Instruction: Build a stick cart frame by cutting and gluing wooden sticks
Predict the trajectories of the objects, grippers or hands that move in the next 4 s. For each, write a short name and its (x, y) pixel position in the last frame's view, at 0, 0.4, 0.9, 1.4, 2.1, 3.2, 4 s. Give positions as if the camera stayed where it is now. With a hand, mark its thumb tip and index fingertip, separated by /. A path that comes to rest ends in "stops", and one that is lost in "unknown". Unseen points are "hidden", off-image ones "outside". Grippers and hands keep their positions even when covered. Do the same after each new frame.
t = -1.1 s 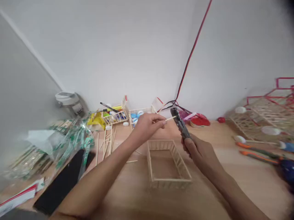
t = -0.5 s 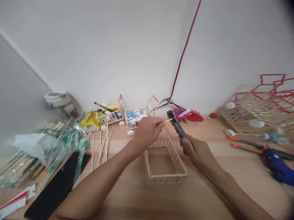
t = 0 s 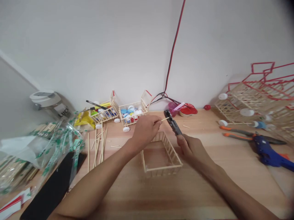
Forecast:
black cutting pliers: (175, 127) (175, 127) (181, 124) (178, 126) stops
short wooden stick: (162, 120) (162, 120) (155, 120) (156, 131) (158, 133) (152, 134) (155, 134)
left hand: (160, 123)/(160, 130) (160, 122)/(160, 130) (155, 123)/(154, 126) (155, 133)/(156, 133) (156, 133)/(156, 134) (151, 126)/(151, 130) (150, 133)/(151, 135)
right hand: (176, 135)/(181, 148) (175, 136)/(181, 148) (183, 129)/(186, 143) (180, 131)/(184, 145) stops

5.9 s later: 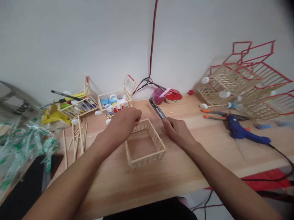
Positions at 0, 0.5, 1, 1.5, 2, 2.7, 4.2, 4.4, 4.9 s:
short wooden stick: (140, 122) (141, 122) (141, 121) (142, 121) (141, 120) (140, 120) (134, 125) (134, 125) (137, 124)
left hand: (136, 121)/(135, 125) (135, 121)/(136, 125) (137, 121)/(136, 124) (136, 121)/(135, 124) (135, 121)/(135, 124) (136, 121)/(136, 125) (120, 116)/(124, 117) (119, 122)/(122, 123) (129, 125)/(130, 126)

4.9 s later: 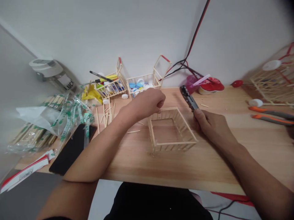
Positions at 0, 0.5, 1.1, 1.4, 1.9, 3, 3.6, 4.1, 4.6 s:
short wooden stick: (164, 109) (165, 109) (165, 109) (162, 111) (162, 111) (166, 109) (166, 109) (166, 108) (168, 95)
left hand: (155, 110)/(157, 111) (155, 108)/(157, 111) (156, 108)/(159, 111) (152, 98)/(154, 103) (154, 101)/(159, 104) (156, 107)/(160, 111) (158, 106)/(161, 112) (158, 104)/(160, 110) (163, 103)/(165, 102)

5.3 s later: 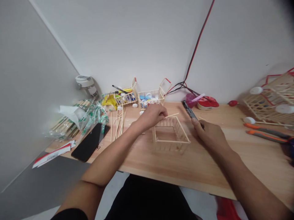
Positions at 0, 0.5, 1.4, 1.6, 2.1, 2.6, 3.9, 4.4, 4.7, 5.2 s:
left hand: (162, 117)/(165, 119) (163, 117)/(165, 121) (162, 118)/(162, 122) (162, 118)/(162, 122) (162, 118)/(162, 122) (163, 117)/(163, 121) (163, 116)/(163, 120) (163, 116)/(163, 120) (159, 110)/(163, 112) (152, 113)/(156, 115)

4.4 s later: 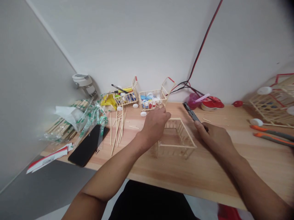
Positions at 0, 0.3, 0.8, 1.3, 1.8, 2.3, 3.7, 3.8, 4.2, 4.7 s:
left hand: (166, 118)/(165, 122) (161, 112)/(166, 113) (154, 115)/(158, 117) (155, 116)/(160, 118) (162, 116)/(165, 119) (167, 117)/(168, 121) (167, 116)/(167, 120) (166, 116)/(166, 121) stops

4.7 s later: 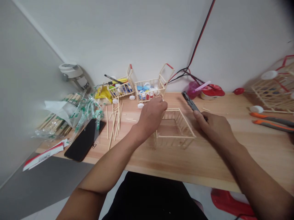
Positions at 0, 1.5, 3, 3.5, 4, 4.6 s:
black cutting pliers: (192, 106) (194, 123) stops
left hand: (164, 107)/(164, 114) (163, 108)/(163, 113) (162, 108)/(165, 112) (163, 109)/(167, 111) (161, 107)/(165, 111) (151, 111)/(153, 112)
right hand: (193, 112)/(200, 124) (194, 109)/(193, 109) unknown

